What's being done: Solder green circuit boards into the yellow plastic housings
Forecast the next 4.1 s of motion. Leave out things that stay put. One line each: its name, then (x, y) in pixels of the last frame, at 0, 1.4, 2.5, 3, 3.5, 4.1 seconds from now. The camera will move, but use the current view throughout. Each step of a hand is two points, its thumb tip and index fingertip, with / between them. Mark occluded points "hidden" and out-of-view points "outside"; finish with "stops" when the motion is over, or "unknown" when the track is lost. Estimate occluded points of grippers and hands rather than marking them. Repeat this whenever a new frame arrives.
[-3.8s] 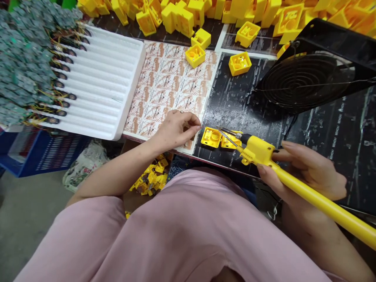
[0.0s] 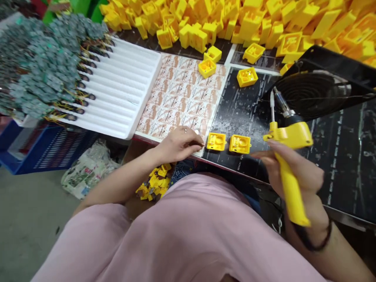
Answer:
yellow soldering gun: hidden (270, 132) (245, 127) (245, 128) stops
yellow plastic housing: (240, 144) (242, 145) (231, 150) stops
yellow plastic housing: (213, 54) (220, 121) (218, 145) (218, 143) stops
bunch of green circuit boards with wires: hidden hidden hidden (24, 62) (31, 57) (56, 73)
left hand: (195, 146)/(195, 146) (219, 108)/(222, 103) (178, 121)/(175, 93) (77, 78)/(41, 57) (83, 60)/(57, 53) (78, 76)/(51, 59)

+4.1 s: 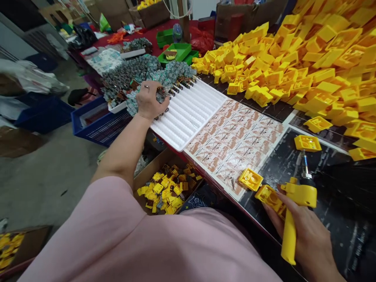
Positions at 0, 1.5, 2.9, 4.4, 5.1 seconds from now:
yellow soldering gun: (300, 195) (300, 194) (310, 196) outside (316, 248)
yellow plastic housing: (281, 208) (280, 207) (286, 210) (309, 222) (309, 222)
yellow plastic housing: (251, 179) (251, 179) (251, 179) (251, 179) (263, 192)
yellow plastic housing: (268, 197) (268, 196) (271, 197) (284, 205) (284, 205)
bunch of green circuit boards with wires: (157, 92) (238, 129) stops
small bunch of green circuit boards: hidden (156, 101) (218, 130) stops
left hand: (167, 97)/(160, 85) (167, 104)/(159, 99) (172, 101)/(164, 103) (239, 175)/(239, 178) (243, 186)/(241, 189)
right hand: (266, 203)/(278, 188) (267, 201)/(276, 191) (268, 203)/(281, 190) outside (318, 273)/(329, 262)

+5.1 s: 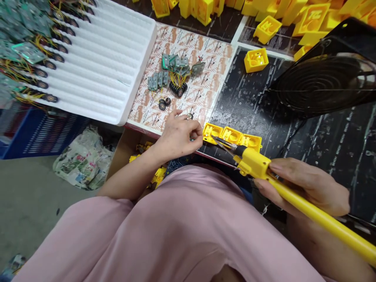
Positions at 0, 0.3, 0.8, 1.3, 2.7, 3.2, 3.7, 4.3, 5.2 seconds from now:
yellow soldering gun: (254, 163) (245, 160) (259, 157) (257, 151) (266, 148) (301, 136) (258, 122) (245, 118) (275, 132)
yellow plastic housing: (251, 144) (251, 144) (251, 144) (251, 144) (251, 144) (251, 144) (241, 144) (230, 139) (235, 144)
yellow plastic housing: (232, 138) (232, 138) (232, 138) (232, 138) (232, 138) (232, 138) (225, 137) (217, 132) (217, 138)
green circuit board: hidden hidden hidden hidden hidden hidden hidden (159, 53) (185, 117)
left hand: (198, 136)/(198, 139) (199, 136)/(198, 139) (198, 135)/(197, 139) (197, 131)/(197, 134) (208, 121)/(202, 124) (208, 140)/(222, 112) (148, 117)/(156, 111) (155, 39)/(159, 36) (190, 114)/(187, 111)
right hand: (255, 180)/(262, 169) (245, 174)/(257, 178) (268, 182)/(271, 177) (253, 165)/(277, 148) (259, 165)/(277, 158) (264, 153)/(278, 138) (229, 149)/(235, 131) (222, 142)/(223, 124) (240, 150)/(246, 146)

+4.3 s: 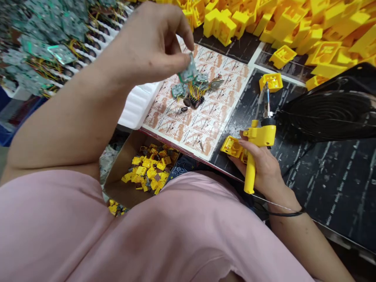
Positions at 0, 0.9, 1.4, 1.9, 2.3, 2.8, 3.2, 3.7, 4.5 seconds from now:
yellow soldering gun: (261, 136) (291, 155) (304, 176) (280, 181) (265, 184) (281, 183) (269, 181) (291, 177) (287, 183)
yellow plastic housing: (244, 154) (249, 160) stops
green circuit board: (188, 70) (198, 127) (206, 139) (214, 152) hidden hidden hidden (217, 151) (205, 152)
left hand: (190, 60)/(190, 56) (204, 125)/(201, 122) (214, 141)/(212, 144) (218, 150)/(217, 153) (220, 151)/(215, 152) (219, 150)/(214, 152) (220, 151)/(214, 152) (220, 155)/(217, 148) (216, 149)/(215, 151)
right hand: (233, 156)/(239, 140) (253, 166)/(262, 165) (274, 196)/(313, 170) unknown

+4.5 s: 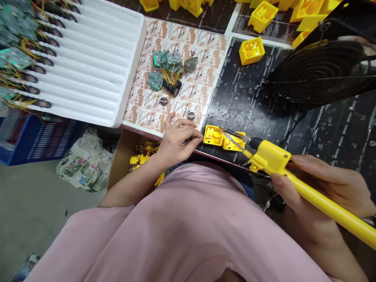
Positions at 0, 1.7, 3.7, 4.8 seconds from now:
yellow soldering gun: (270, 158) (303, 137) (257, 112) (271, 140)
yellow plastic housing: (234, 141) (234, 141) (222, 131) (222, 135)
left hand: (199, 135)/(200, 138) (206, 125)/(203, 130) (182, 133)/(185, 141) (201, 124)/(197, 113)
right hand: (261, 174)/(293, 158) (264, 165)/(294, 135) (223, 144)/(234, 121) (240, 153)/(246, 154)

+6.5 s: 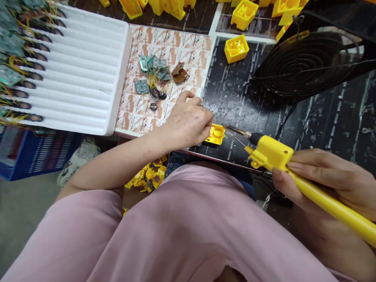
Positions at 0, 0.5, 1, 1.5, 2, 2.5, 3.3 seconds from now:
yellow soldering gun: (272, 154) (269, 150) (255, 160) (249, 155) (272, 147) (299, 138) (305, 140)
yellow plastic housing: (215, 134) (215, 134) (211, 132) (213, 131) (214, 132) (213, 133) (161, 173)
left hand: (206, 124)/(203, 129) (205, 123)/(202, 128) (202, 135)/(200, 138) (203, 134)/(197, 137) (203, 133)/(197, 135) (203, 133)/(197, 135) (200, 145)/(209, 118)
right hand: (270, 168)/(275, 170) (264, 160)/(277, 150) (261, 178)/(270, 173) (255, 172)/(263, 170) unknown

